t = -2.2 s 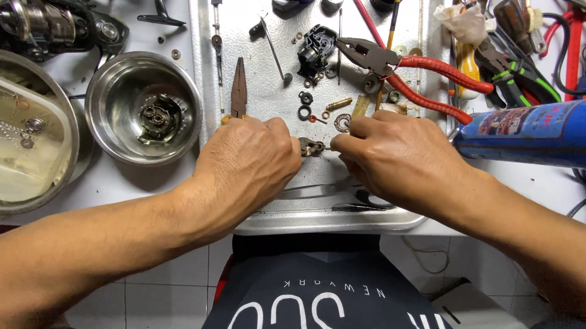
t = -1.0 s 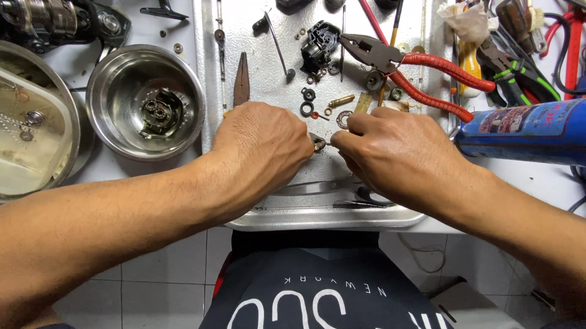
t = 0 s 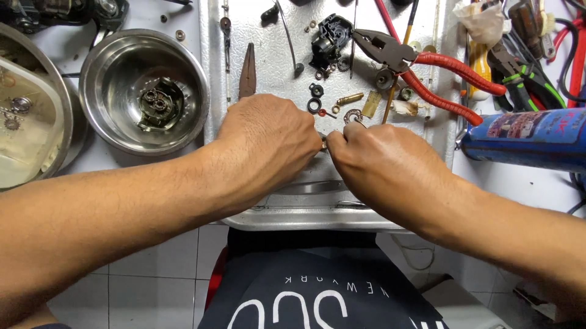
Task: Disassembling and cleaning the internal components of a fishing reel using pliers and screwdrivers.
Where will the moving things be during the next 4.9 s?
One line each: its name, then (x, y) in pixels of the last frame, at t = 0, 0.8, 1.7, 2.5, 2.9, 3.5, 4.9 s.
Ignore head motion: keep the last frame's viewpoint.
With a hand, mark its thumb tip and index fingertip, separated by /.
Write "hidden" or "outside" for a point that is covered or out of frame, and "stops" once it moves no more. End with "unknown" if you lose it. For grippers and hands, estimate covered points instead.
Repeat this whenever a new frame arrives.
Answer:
gray slip-joint pliers: (321, 142) (318, 136) (307, 140) (303, 144) (314, 140) (320, 138) (312, 141)
small dark metal gear: (330, 140) (330, 136) (328, 157) (331, 144) (329, 140) (329, 136) (337, 138)
orange and black precision screwdriver: (341, 143) (349, 143) (342, 157) (346, 142) hidden hidden (348, 141)
left hand: (298, 138)/(274, 153) (295, 130)/(268, 146) (309, 161)/(270, 150) (278, 147)/(260, 153) (290, 138)/(278, 149) (293, 130)/(269, 150) (288, 134)/(274, 133)
right hand: (362, 153)/(355, 159) (354, 157)/(356, 142) (354, 159)/(364, 159) (377, 145)/(373, 153) (351, 140)/(363, 146) (358, 150)/(352, 150) (352, 148)/(364, 142)

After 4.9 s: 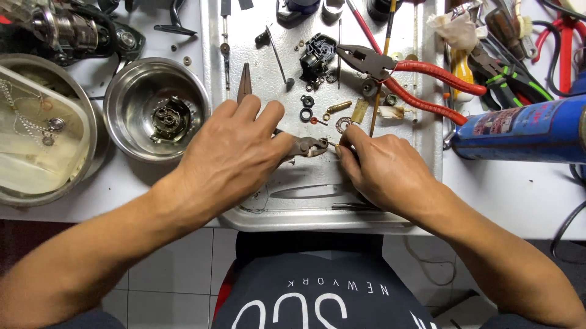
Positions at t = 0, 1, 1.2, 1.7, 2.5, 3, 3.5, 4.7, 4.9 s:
gray slip-joint pliers: (300, 146) (301, 144) (301, 144) (300, 145) (301, 144) (301, 145) (301, 145) (300, 106) (307, 114)
orange and black precision screwdriver: (337, 146) (334, 144) (332, 143) (342, 145) (354, 146) (343, 148) hidden (361, 146) (367, 154)
left hand: (277, 141)/(266, 140) (300, 156)/(269, 150) (297, 157)/(270, 152) (299, 157)/(267, 150) (300, 156)/(268, 153) (302, 158)/(269, 151) (301, 157)/(270, 155) (295, 126)/(271, 131) (305, 145)/(291, 133)
right hand: (341, 153)/(352, 147) (333, 151)/(348, 150) (335, 149)/(348, 151) (337, 148)/(341, 147) (353, 156)/(353, 141) (349, 154)/(353, 149) (346, 149)/(343, 158) (348, 152)/(340, 141) (359, 151)/(344, 149)

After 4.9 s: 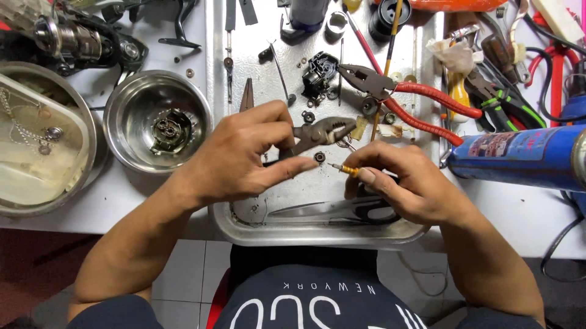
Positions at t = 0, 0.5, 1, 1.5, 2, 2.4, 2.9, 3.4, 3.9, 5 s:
gray slip-joint pliers: (311, 135) (301, 126) (298, 125) (297, 123) (298, 126) (299, 127) (300, 126) (311, 148) (315, 151) (290, 159)
small dark metal gear: (320, 157) (320, 157) (320, 157) (320, 157) (316, 161) (318, 166) (318, 170) (352, 143) (355, 138) (310, 192)
orange and black precision screwdriver: (370, 177) (367, 185) (362, 160) hidden hidden hidden hidden (365, 168) stops
left hand: (309, 167)/(295, 153) (293, 144)/(287, 150) (291, 142)/(272, 150) (295, 141)/(271, 130) (296, 144)/(273, 134) (296, 146)/(273, 134) (297, 145)/(276, 133) (299, 161)/(283, 161) (304, 162)/(280, 164) (283, 169)/(256, 168)
right hand: (362, 174)/(346, 170) (362, 174)/(339, 175) (352, 164)/(356, 146) (327, 165)/(343, 144) (316, 171)/(322, 151) (314, 171)/(318, 158) (319, 175)/(320, 160) (353, 156)/(361, 132) (348, 144)/(365, 132) (393, 136)/(398, 168)

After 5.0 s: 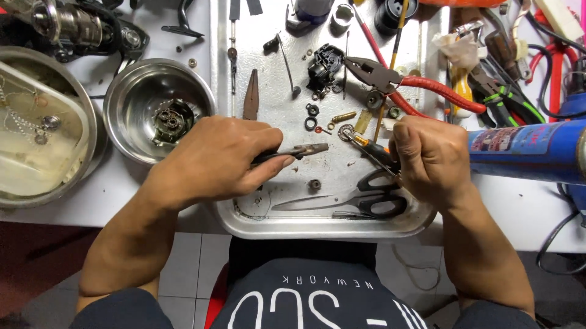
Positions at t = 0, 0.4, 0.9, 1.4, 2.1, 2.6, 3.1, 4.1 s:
gray slip-joint pliers: (297, 152) (288, 177) (301, 198) (294, 183) (307, 187) (300, 164) (307, 176) (306, 173)
thin screwdriver with translucent red handle: (386, 168) (386, 168) (386, 168) (386, 168) (386, 168) (386, 168) (386, 168) (434, 187)
left hand: (290, 161)/(262, 160) (285, 191)/(267, 179) (298, 211)/(283, 193) (293, 198)/(275, 179) (306, 200)/(291, 181) (293, 180)/(276, 155) (287, 166)/(289, 164) (299, 188)/(291, 161)
right hand: (403, 128)/(406, 161) (386, 152)/(407, 158) (361, 175)/(367, 159) (393, 165)/(399, 151) (391, 167)/(398, 150) (392, 180)/(422, 182) (391, 168)/(410, 148) (435, 200)/(438, 182)

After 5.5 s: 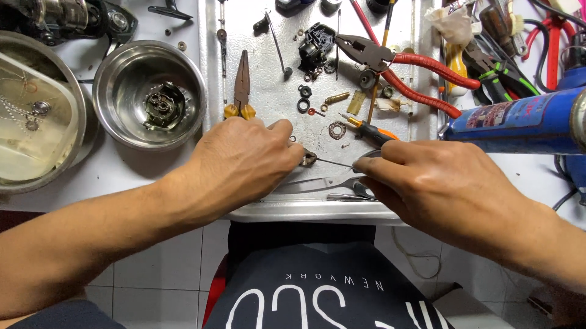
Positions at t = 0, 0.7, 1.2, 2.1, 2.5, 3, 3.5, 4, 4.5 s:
gray slip-joint pliers: (305, 158) (304, 158) (304, 158) (302, 159) (301, 159) (298, 160) (288, 163) (290, 163) (299, 162)
thin screwdriver with translucent red handle: (353, 166) (344, 165) (339, 159) (329, 160) (323, 168) (330, 176) (364, 167) (362, 174) (362, 160)
left hand: (287, 155)/(277, 151) (286, 150)/(275, 153) (281, 147)/(274, 151) (281, 147)/(271, 151) (280, 145)/(266, 151) (276, 149)/(266, 154) (286, 179)/(262, 155) (285, 174)/(260, 161) (290, 165)/(266, 169)
right hand: (371, 182)/(372, 173) (362, 176)/(379, 178) (354, 157)/(372, 173) (356, 161)/(367, 177) (355, 190)/(359, 190) (375, 202)/(335, 173) (390, 175)/(382, 168) (380, 187)/(379, 177) (385, 174)/(374, 157)

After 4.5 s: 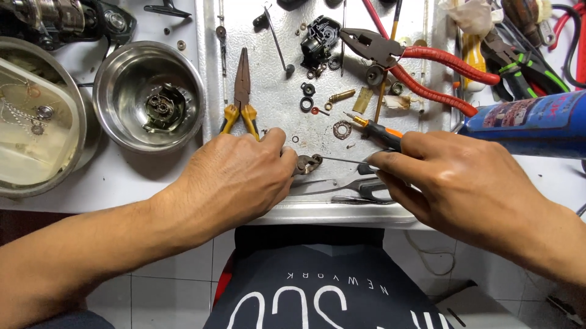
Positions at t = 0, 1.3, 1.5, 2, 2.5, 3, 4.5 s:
gray slip-joint pliers: (301, 164) (297, 158) (296, 158) (290, 159) (289, 162) (286, 165) (313, 145)
small dark metal gear: (317, 159) (315, 157) (315, 156) (314, 155) (313, 161) (314, 160) (344, 148)
thin screwdriver with translucent red handle: (366, 164) (355, 157) (367, 156) (358, 161) (345, 169) (348, 168) (400, 161)
left hand: (291, 168)/(267, 172) (280, 152)/(255, 161) (278, 149)/(252, 161) (288, 172)/(255, 158) (287, 174)/(252, 162) (271, 171)/(253, 161) (289, 136)/(283, 155)
right hand: (392, 178)/(380, 160) (381, 174)/(387, 168) (398, 174)/(374, 150) (401, 174)/(368, 149) (380, 181)/(385, 185) (382, 181)/(387, 184) (421, 175)/(421, 172)

